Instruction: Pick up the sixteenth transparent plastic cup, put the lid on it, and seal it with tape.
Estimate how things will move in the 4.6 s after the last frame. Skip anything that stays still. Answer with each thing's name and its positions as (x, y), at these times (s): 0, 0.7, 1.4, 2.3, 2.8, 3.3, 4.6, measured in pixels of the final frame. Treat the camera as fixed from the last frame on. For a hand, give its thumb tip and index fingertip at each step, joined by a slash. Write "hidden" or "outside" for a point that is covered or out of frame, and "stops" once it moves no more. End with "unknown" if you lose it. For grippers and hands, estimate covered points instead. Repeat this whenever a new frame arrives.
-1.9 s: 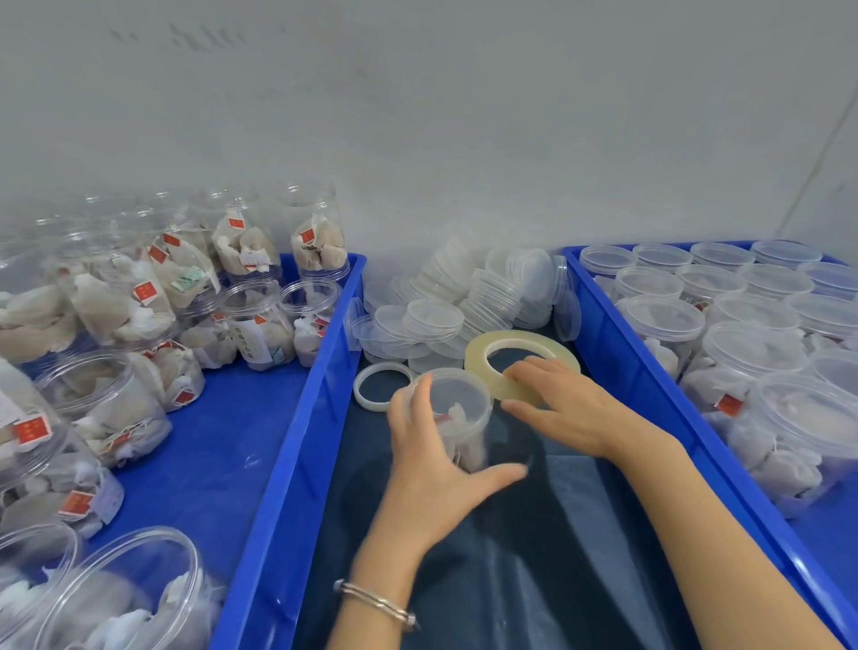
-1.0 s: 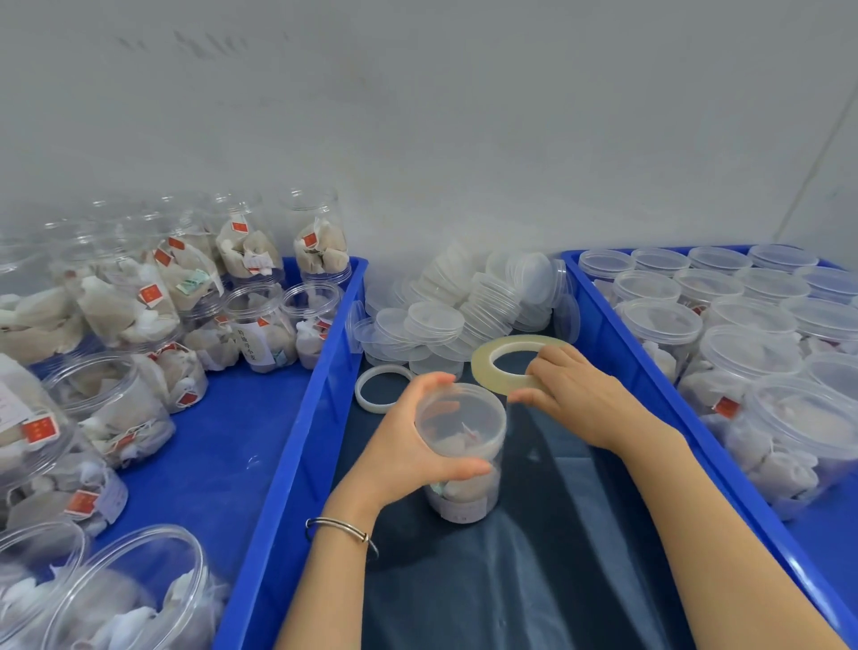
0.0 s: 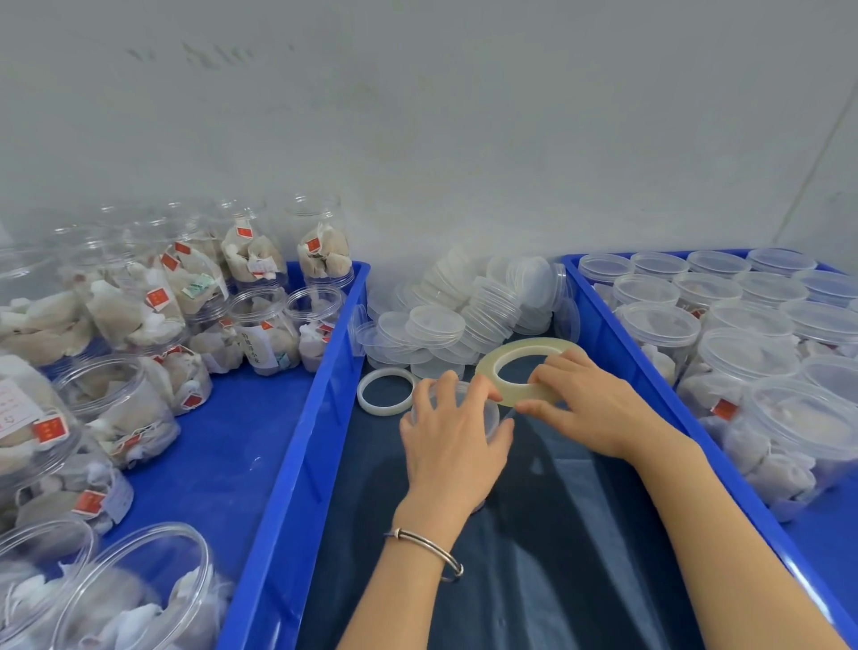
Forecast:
transparent plastic cup with sachets: (463, 442) (469, 434) (464, 433) (675, 305) (762, 325) (746, 393) (682, 390)
yellowish roll of clear tape: (531, 371) (524, 377) (561, 380) (539, 442) stops
left hand: (512, 417)/(491, 393) (507, 406)/(484, 381) (502, 395)/(485, 374) (696, 295)/(667, 262) (820, 326)/(800, 270) (758, 354)/(738, 350) (276, 339)/(247, 300)
right hand: (516, 397)/(534, 397) (503, 397)/(516, 395) (512, 400)/(539, 408) (621, 325)/(697, 262) (729, 343)/(792, 326) unknown

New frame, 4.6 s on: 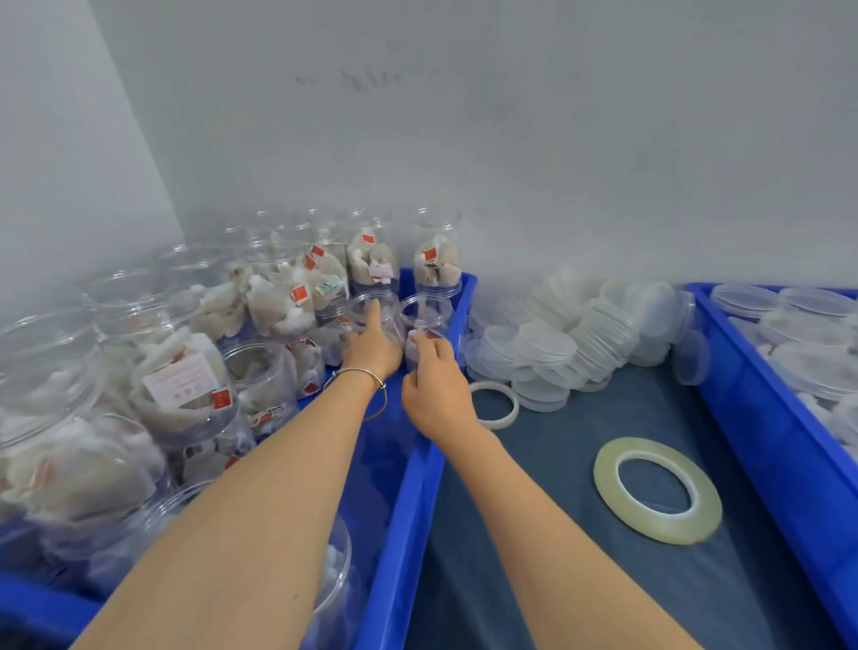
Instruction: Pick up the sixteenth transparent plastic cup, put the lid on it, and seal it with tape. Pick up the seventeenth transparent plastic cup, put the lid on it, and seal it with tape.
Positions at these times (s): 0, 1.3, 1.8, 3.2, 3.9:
transparent plastic cup with sachets: (375, 328) (539, 411) (573, 480) (574, 495) (578, 506)
round translucent plastic lid: (546, 342) (546, 342) (543, 343) (579, 447) (585, 455)
left hand: (392, 342)/(369, 303) (565, 415)/(558, 427) (615, 493)/(572, 436) (616, 498)/(593, 443) (617, 498)/(602, 446)
right hand: (414, 372)/(410, 339) (561, 466)/(552, 406) (538, 373)/(552, 316) (536, 455)/(551, 393) (540, 472)/(558, 406)

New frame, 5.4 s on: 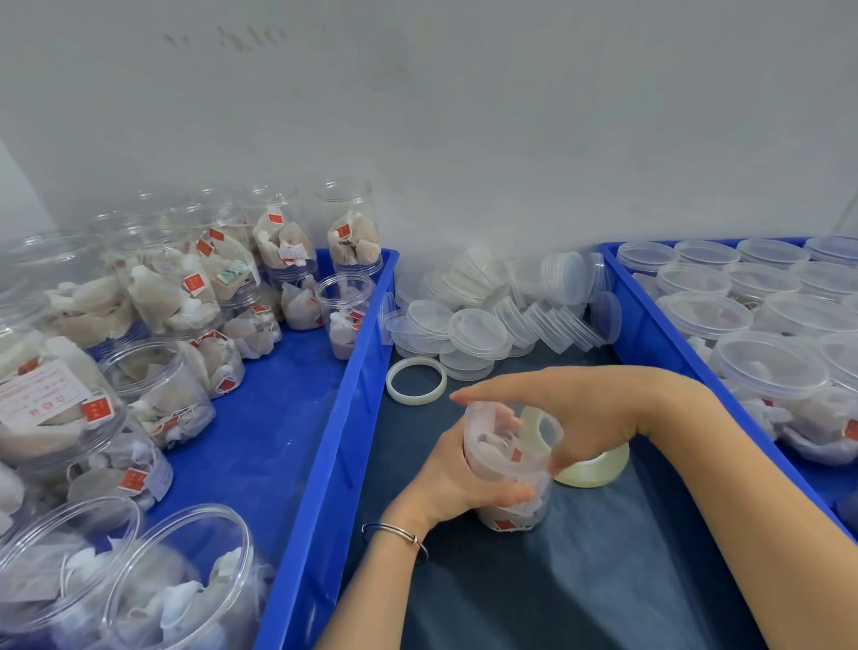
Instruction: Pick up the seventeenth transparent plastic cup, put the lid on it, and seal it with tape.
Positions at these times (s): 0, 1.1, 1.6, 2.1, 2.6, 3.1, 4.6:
transparent plastic cup with sachets: (511, 472) (502, 458) (502, 457) (501, 455) (496, 454) (494, 422) (495, 426)
yellowish roll of clear tape: (582, 450) (582, 450) (582, 450) (582, 450) (582, 450) (580, 434) (597, 383)
round translucent plastic lid: (512, 432) (497, 418) (499, 414) (498, 407) (491, 409) (493, 385) (492, 386)
left hand: (529, 495)/(519, 428) (534, 477)/(511, 416) (524, 468)/(510, 411) (529, 475)/(519, 423) (529, 436)/(498, 399) (544, 435)/(449, 341) (568, 364)/(552, 351)
right hand: (550, 470)/(448, 397) (503, 476)/(449, 389) (459, 449)/(438, 388) (454, 441)/(455, 370) (445, 411)/(445, 389) (560, 459)/(569, 450) (574, 403)/(586, 407)

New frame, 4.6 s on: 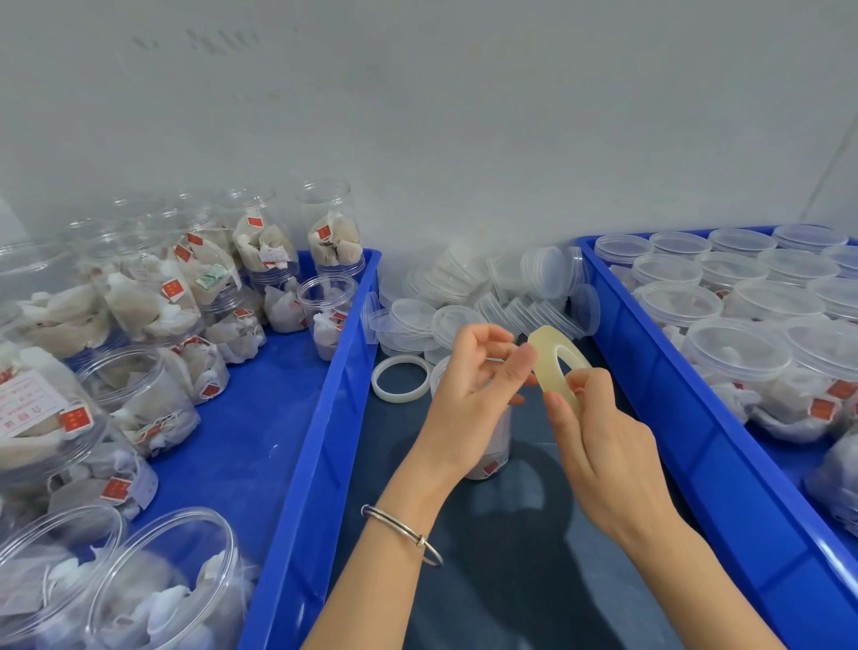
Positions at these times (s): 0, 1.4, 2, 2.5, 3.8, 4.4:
transparent plastic cup with sachets: (476, 421) (476, 421) (472, 416) (471, 412) (453, 429) (472, 438)
yellowish roll of clear tape: (563, 371) (595, 384) (583, 385) (565, 383) (608, 366) (519, 353)
round translucent plastic lid: (469, 379) (469, 379) (471, 380) (470, 374) (451, 392) (472, 403)
left hand: (541, 355)/(526, 343) (449, 423)/(448, 433) (445, 421)/(445, 428) (448, 404)/(436, 394) (486, 462)/(445, 399) (486, 478)/(446, 370)
right hand: (548, 392)/(561, 396) (550, 406)/(526, 358) (544, 405)/(519, 358) (534, 395)/(507, 361) (583, 390)/(598, 399) (504, 375)/(509, 375)

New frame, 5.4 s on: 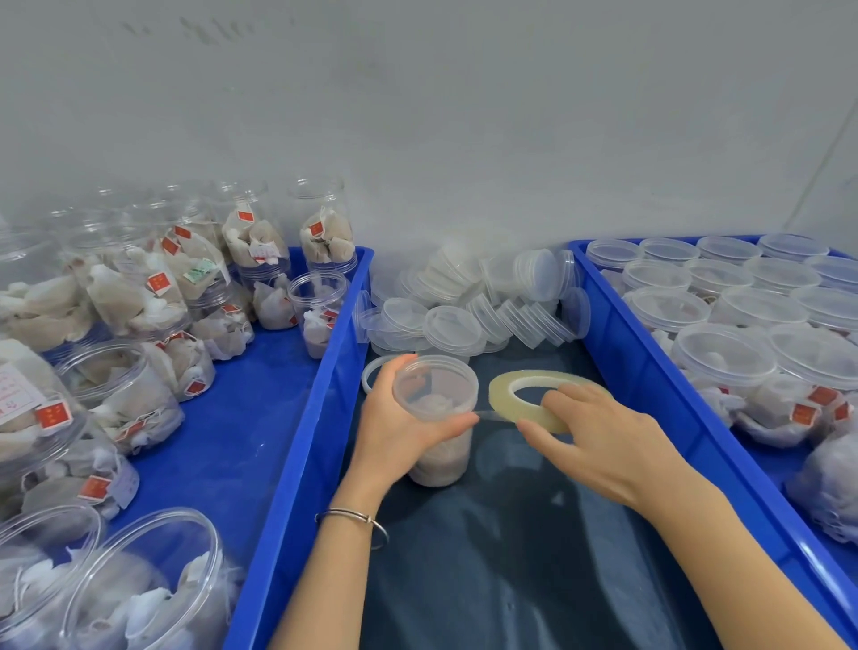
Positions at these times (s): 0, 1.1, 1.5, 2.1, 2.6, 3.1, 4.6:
transparent plastic cup with sachets: (436, 422) (459, 431) (459, 424) (463, 426) (468, 419) (468, 419) (799, 420)
yellowish roll of clear tape: (550, 401) (525, 371) (536, 361) (535, 362) (562, 365) (569, 378) (561, 432)
round translucent plastic lid: (434, 386) (459, 391) (458, 380) hidden hidden hidden (803, 397)
left hand: (474, 422)/(424, 356) (489, 447)/(470, 361) (512, 405)/(492, 364) (511, 385)/(497, 365) (507, 377)/(492, 357) (504, 372)/(493, 351) unknown
right hand: (526, 415)/(556, 432) (499, 380)/(524, 382) (511, 382)/(530, 386) (511, 380)/(530, 383) (520, 387)/(542, 400) (523, 386)/(537, 404) (671, 386)/(759, 345)

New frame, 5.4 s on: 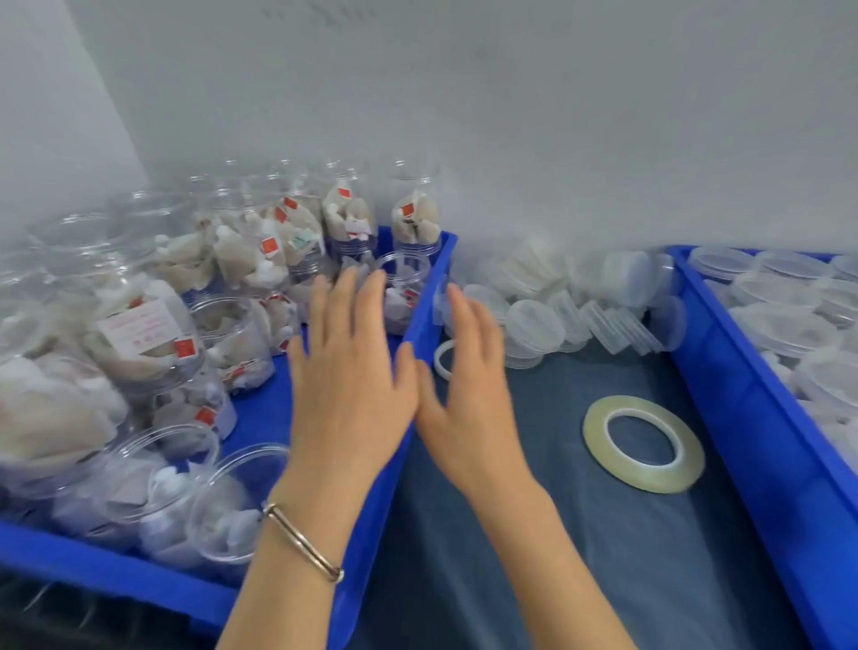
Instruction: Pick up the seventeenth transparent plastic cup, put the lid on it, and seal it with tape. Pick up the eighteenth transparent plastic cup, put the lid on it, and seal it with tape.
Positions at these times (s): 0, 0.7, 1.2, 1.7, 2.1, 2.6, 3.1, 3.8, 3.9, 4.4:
transparent plastic cup with sachets: (134, 322) (134, 322) (156, 306) (481, 311) (540, 437) (542, 424) (546, 423) (553, 436) (547, 436) (558, 439)
round translucent plastic lid: (535, 326) (535, 326) (535, 326) (535, 326) (535, 326) (526, 338) (547, 376) (554, 389) (550, 388) (562, 392)
left hand: (400, 342)/(368, 265) (247, 334)/(224, 266) (145, 292)/(133, 272) (504, 353)/(497, 339) (584, 484)/(540, 448) (572, 461)/(533, 389) (588, 432)/(545, 364) (575, 433)/(562, 387) (572, 432)/(567, 388) (584, 462)/(558, 386)
right hand: (416, 356)/(449, 286) (271, 383)/(278, 321) (278, 372)/(285, 313) unknown

